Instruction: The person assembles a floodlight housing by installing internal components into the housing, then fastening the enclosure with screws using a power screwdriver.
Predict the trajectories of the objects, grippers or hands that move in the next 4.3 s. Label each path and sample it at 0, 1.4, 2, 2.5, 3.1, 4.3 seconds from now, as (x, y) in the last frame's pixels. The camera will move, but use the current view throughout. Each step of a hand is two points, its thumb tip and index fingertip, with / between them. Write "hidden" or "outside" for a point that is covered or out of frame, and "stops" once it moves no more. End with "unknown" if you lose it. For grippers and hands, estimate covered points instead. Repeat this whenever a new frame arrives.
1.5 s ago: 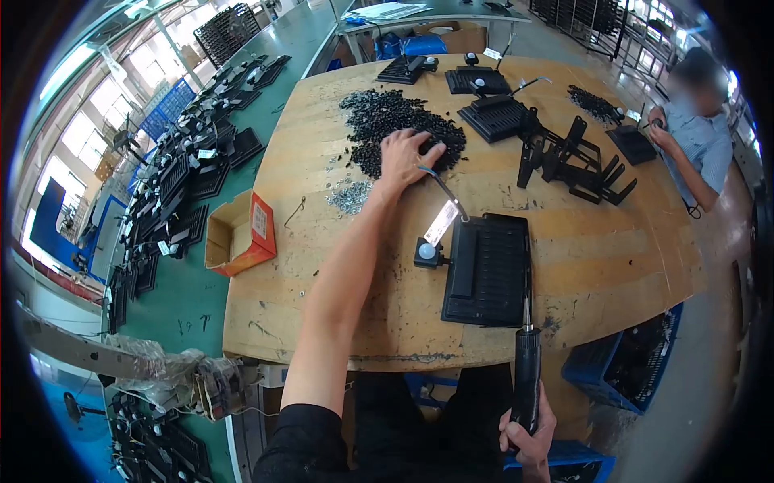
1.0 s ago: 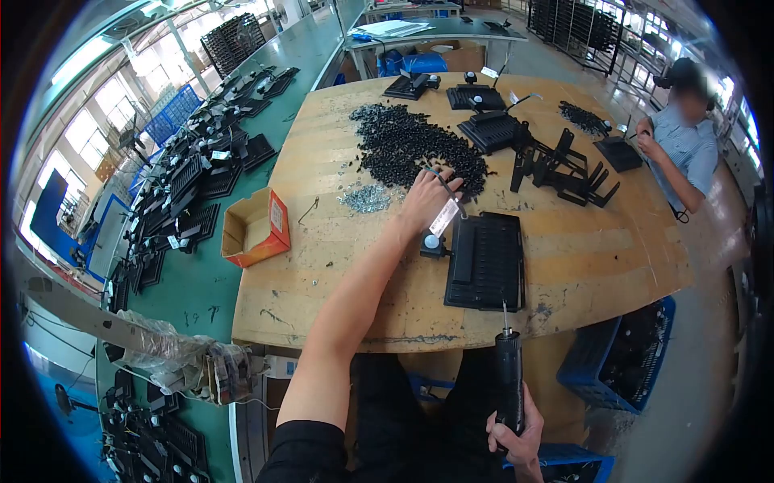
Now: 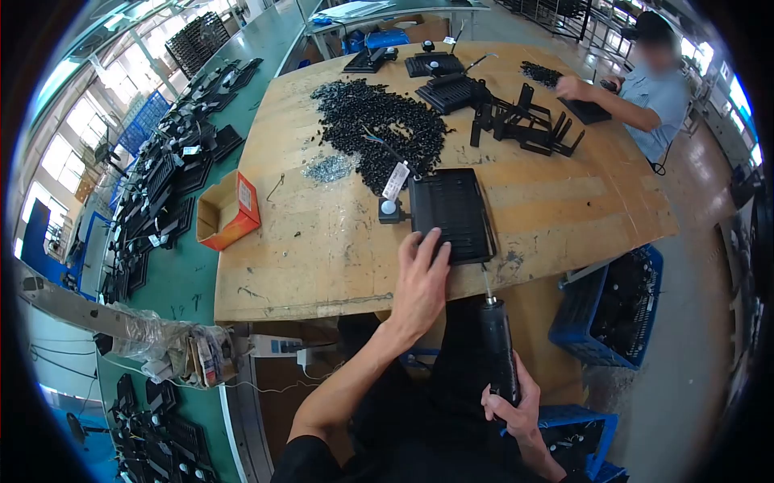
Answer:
black power screwdriver: (498, 348) (476, 336) (479, 334) (477, 334) (475, 341) (521, 359)
black floodlight with sensor: (449, 217) (453, 217) (453, 217) (454, 224) (451, 233) (452, 220)
left hand: (447, 270)/(453, 246) (388, 235)/(395, 229) (450, 258)/(454, 252) (470, 191)/(474, 177) (476, 194)/(463, 171) (486, 283)/(488, 239)
right hand: (487, 399)/(503, 348) (470, 378)/(481, 340) (477, 377)/(485, 335) (473, 374)/(484, 333) (470, 381)/(488, 339) (521, 401)/(514, 365)

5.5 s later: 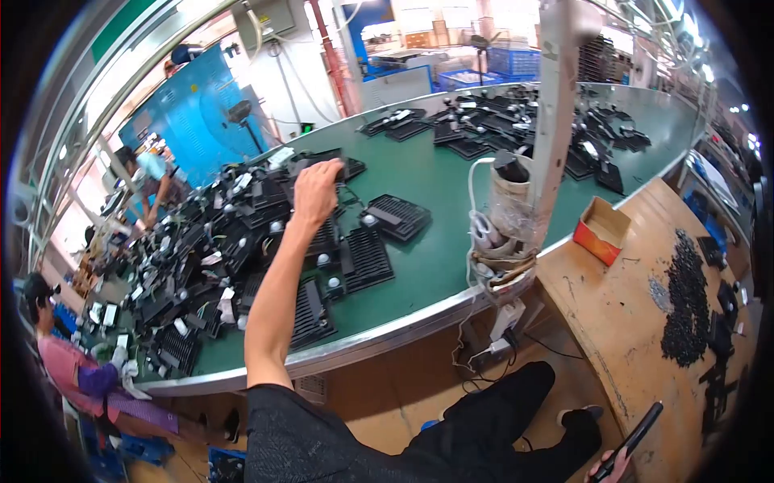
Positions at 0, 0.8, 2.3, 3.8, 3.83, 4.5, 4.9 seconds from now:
black power screwdriver: (634, 437) (661, 413) (687, 444) hidden hidden hidden outside
black floodlight with sensor: hidden hidden (663, 140) (656, 419) stops
black U-shaped mounting bracket: hidden hidden hidden hidden hidden (711, 386) (719, 366)
left hand: (332, 180)/(340, 165) (574, 316)/(589, 309) (677, 115)/(668, 98) (721, 395)/(721, 390) (725, 385)/(724, 380) (715, 376)/(711, 373) (725, 357)/(724, 353)
right hand: (631, 447)/(611, 454) (646, 428)/(659, 417) (670, 450)/(683, 446) unknown

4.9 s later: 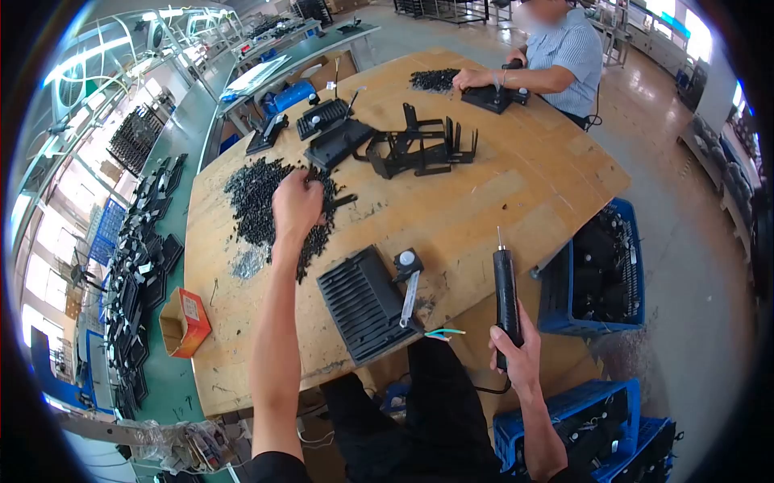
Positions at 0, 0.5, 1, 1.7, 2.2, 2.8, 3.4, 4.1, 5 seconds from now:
black power screwdriver: (505, 298) (448, 291) (434, 281) (495, 320) (503, 323) (380, 416) (362, 422) (366, 391) (426, 401)
black U-shaped mounting bracket: (324, 193) (321, 306) (316, 299) (311, 310) stops
small black screw: (504, 190) (504, 190) (504, 190) (504, 190) (438, 252) (295, 369) (275, 375) (312, 342) (381, 344)
left hand: (314, 183)/(315, 179) (338, 336)/(323, 313) (330, 316)/(328, 312) (483, 191)/(483, 187) (490, 200)/(492, 198) (297, 372)/(290, 340) (281, 379)/(280, 360) (242, 292)/(244, 285) (248, 280)/(247, 280)
right hand: (495, 330)/(509, 296) (424, 336)/(451, 296) (408, 322)/(439, 285) (483, 356)/(499, 322) (488, 363)/(501, 328) (396, 462)/(392, 405) (380, 469)/(371, 426) (374, 435)/(377, 386) (423, 439)/(433, 397)

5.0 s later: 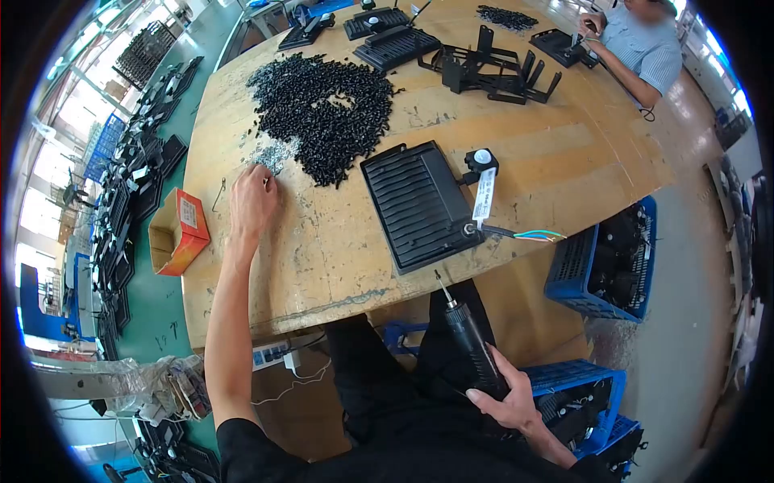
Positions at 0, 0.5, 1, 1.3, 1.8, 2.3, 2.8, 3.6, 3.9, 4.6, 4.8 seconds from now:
black power screwdriver: (475, 350) (485, 333) (468, 338) (463, 340) (465, 337) (467, 334) (461, 337) (465, 333) (465, 338) (478, 329) (478, 329)
black U-shaped mounting bracket: (377, 215) (377, 215) (377, 215) (377, 215) (377, 215) (377, 215) (377, 215) (377, 215) (377, 215) (387, 226) (388, 231)
small black screw: (437, 274) (435, 268) (433, 261) (421, 260) (426, 261) (430, 258) (419, 260) (423, 254) (427, 258) (443, 248) hidden
left hand: (268, 179)/(267, 178) (350, 230)/(351, 219) (414, 260)/(414, 254) (408, 253)/(408, 250) (305, 245)/(306, 242) (322, 257)/(325, 248) (406, 248)/(406, 244) (336, 179)/(335, 168) (362, 147)/(362, 135) (399, 147)/(400, 137) (429, 157)/(425, 135)
right hand: (469, 395)/(482, 346) (479, 380)/(489, 334) (470, 388)/(478, 337) (464, 392)/(474, 338) (465, 389)/(473, 336) (466, 384)/(475, 333) (462, 388)/(474, 333) (462, 385)/(471, 331) (466, 384)/(475, 333) (475, 376)/(487, 325) (473, 378)/(483, 330)

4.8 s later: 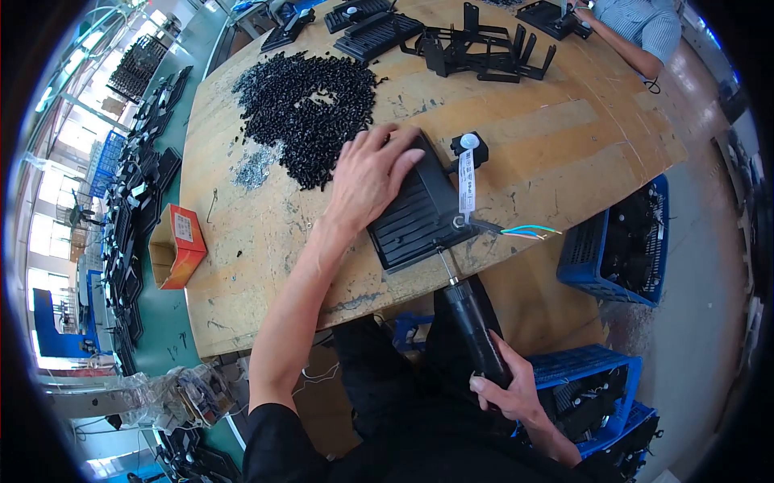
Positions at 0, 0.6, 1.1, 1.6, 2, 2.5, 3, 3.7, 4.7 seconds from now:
black power screwdriver: (476, 331) (481, 327) (520, 338) (562, 341) (518, 274) (522, 235) (513, 317) (434, 382) (467, 353)
black floodlight with sensor: (418, 203) (417, 204) (429, 234) (418, 243) (441, 203) (442, 189) stops
black U-shaped mounting bracket: (373, 234) (373, 230) (411, 216) (451, 202) (482, 192) (483, 170) stops
small black screw: hidden hidden hidden hidden hidden hidden hidden (356, 334) (412, 276)
left hand: (411, 150)/(406, 126) (427, 165)/(429, 144) (429, 216)/(431, 174) (407, 225)/(386, 198) (407, 214)/(385, 196) (319, 197)/(319, 187) (298, 245)/(307, 234) (348, 317)/(362, 330) (300, 235)/(302, 226)
right hand: (470, 384)/(483, 332) (507, 365)/(467, 337) (542, 387)/(518, 347) (576, 385)/(559, 346) (496, 313)/(504, 281) (502, 281)/(512, 240) (498, 365)/(522, 314) (449, 434)/(451, 369) (467, 404)/(480, 343)

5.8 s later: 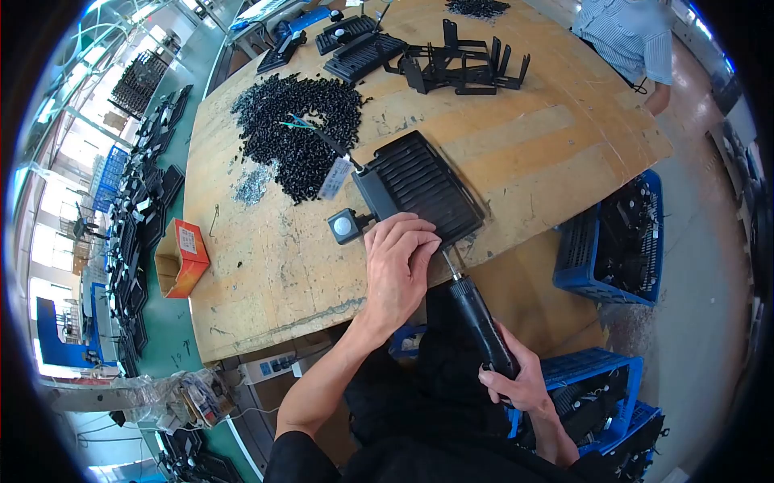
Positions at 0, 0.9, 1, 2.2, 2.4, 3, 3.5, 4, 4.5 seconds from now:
black power screwdriver: (483, 326) (482, 326) (482, 326) (477, 326) (473, 329) (535, 327) (506, 308) (431, 256) (455, 278)
black floodlight with sensor: (420, 193) (420, 193) (420, 193) (420, 205) (414, 205) (411, 205) (293, 353) outside (173, 444)
left hand: (434, 243)/(432, 238) (416, 221)/(422, 209) (413, 194)/(420, 182) (433, 164)/(426, 156) (435, 164)/(429, 153) (482, 280)/(467, 211) (340, 419)/(276, 383) outside (177, 468)/(169, 460)
right hand: (482, 377)/(489, 322) (481, 375)/(489, 321) (480, 374)/(489, 320) (474, 372)/(480, 324) (483, 368)/(470, 331) (538, 362)/(532, 332) (511, 331)/(504, 302) (443, 273)/(439, 271) (453, 305)/(459, 287)

